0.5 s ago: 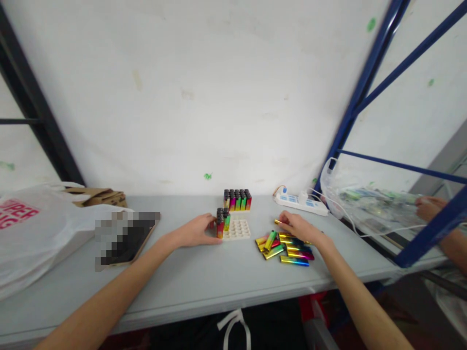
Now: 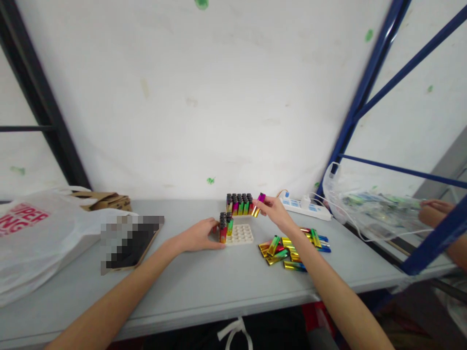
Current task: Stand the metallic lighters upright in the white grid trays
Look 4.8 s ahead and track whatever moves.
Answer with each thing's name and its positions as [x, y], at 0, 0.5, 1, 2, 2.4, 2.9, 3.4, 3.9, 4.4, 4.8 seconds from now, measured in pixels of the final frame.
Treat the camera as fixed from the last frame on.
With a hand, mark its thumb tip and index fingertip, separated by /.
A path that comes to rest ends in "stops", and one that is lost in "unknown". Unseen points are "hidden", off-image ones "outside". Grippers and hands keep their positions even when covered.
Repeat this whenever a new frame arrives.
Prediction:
purple-gold metallic lighter: [259, 204] [248, 211] [252, 213] [235, 229] [233, 229] stops
green-gold metallic lighter: hidden hidden hidden hidden hidden hidden [271, 237] [263, 204] [252, 212] [249, 211]
right hand: [254, 200]/[256, 208] [240, 206]/[247, 219] [242, 209]/[247, 221] [231, 223]/[239, 233] [228, 231]/[232, 229] [256, 235]/[257, 228] [266, 242]/[261, 230] [267, 199]/[261, 211] [249, 198]/[253, 210] [248, 198]/[247, 217]

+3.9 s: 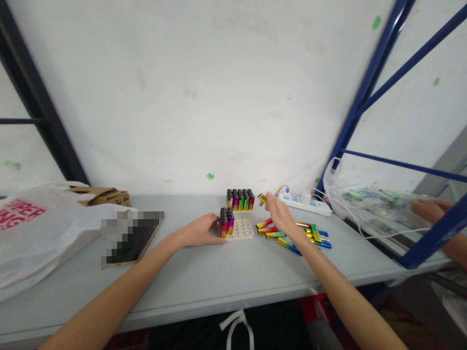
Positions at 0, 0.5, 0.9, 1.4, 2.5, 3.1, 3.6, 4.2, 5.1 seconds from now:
green-gold metallic lighter: [263, 199] [252, 207] [250, 206] [249, 212] [235, 226] [231, 229] stops
red-gold metallic lighter: hidden hidden hidden hidden hidden hidden [260, 217] [261, 216] [257, 207]
right hand: [267, 195]/[262, 207] [249, 194]/[253, 205] [249, 194]/[247, 212] [246, 202]/[249, 217] [233, 218]/[236, 218] [228, 229]/[239, 230] [255, 215]/[257, 212] [255, 220]/[255, 207] [247, 201]/[255, 215]

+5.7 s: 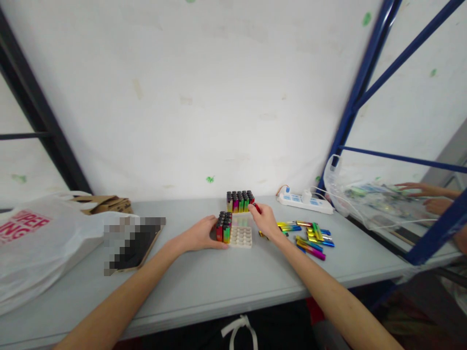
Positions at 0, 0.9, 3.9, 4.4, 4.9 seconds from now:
red-gold metallic lighter: [258, 209] [240, 216] [235, 220] stops
red-gold metallic lighter: hidden hidden [266, 206] [255, 213] [254, 211]
right hand: [249, 205]/[254, 216] [237, 216]/[243, 221] [259, 203]/[261, 215] [248, 210]/[254, 220] [245, 208]/[249, 214]

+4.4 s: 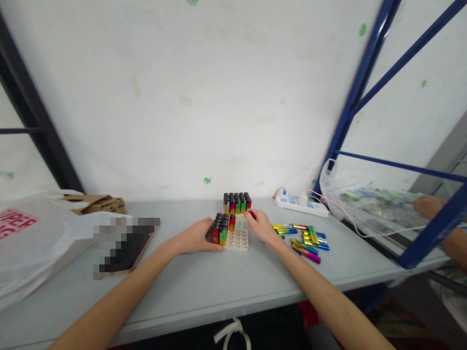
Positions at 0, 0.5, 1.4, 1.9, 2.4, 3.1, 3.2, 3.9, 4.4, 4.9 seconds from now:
red-gold metallic lighter: [252, 215] [251, 213] [236, 225] [232, 226] stops
red-gold metallic lighter: hidden hidden hidden hidden [296, 218] [251, 206] [249, 205] [248, 215] [248, 216] [239, 223]
right hand: [245, 212]/[250, 222] [242, 210]/[245, 216] [233, 226]/[235, 227] [266, 210]/[267, 216] [291, 216]/[291, 214] [246, 200]/[246, 209] [245, 202]/[248, 211] [246, 206]/[250, 221] [246, 205]/[249, 221] [234, 214]/[237, 219]

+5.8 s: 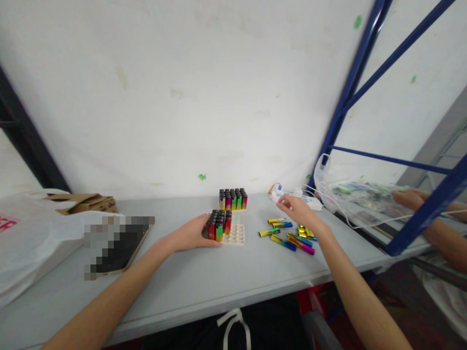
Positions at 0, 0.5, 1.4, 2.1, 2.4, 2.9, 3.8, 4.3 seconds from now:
green-gold metallic lighter: hidden [297, 222] [246, 208] [241, 218] [239, 224] [229, 229] stops
right hand: [278, 205]/[278, 206] [290, 212]/[291, 216] [243, 199]/[248, 210] unknown

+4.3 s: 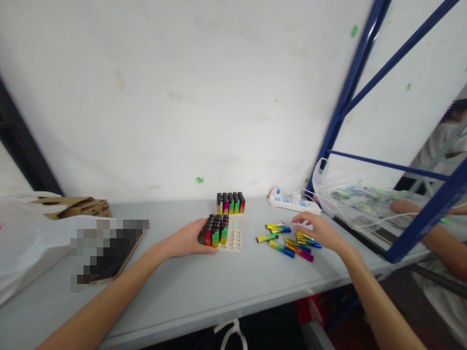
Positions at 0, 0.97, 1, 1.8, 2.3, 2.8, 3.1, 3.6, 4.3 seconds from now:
blue-gold metallic lighter: hidden [260, 201] [258, 200] [240, 213] [240, 214] [234, 230] [227, 234] [227, 237] [220, 238]
right hand: [293, 226]/[291, 224] [261, 194]/[257, 199] [258, 193]/[254, 198] [232, 210]/[237, 221] [231, 210]/[236, 221] [227, 223]/[232, 228] [221, 241]/[226, 237] [224, 241]/[230, 238] [260, 212]/[262, 217]

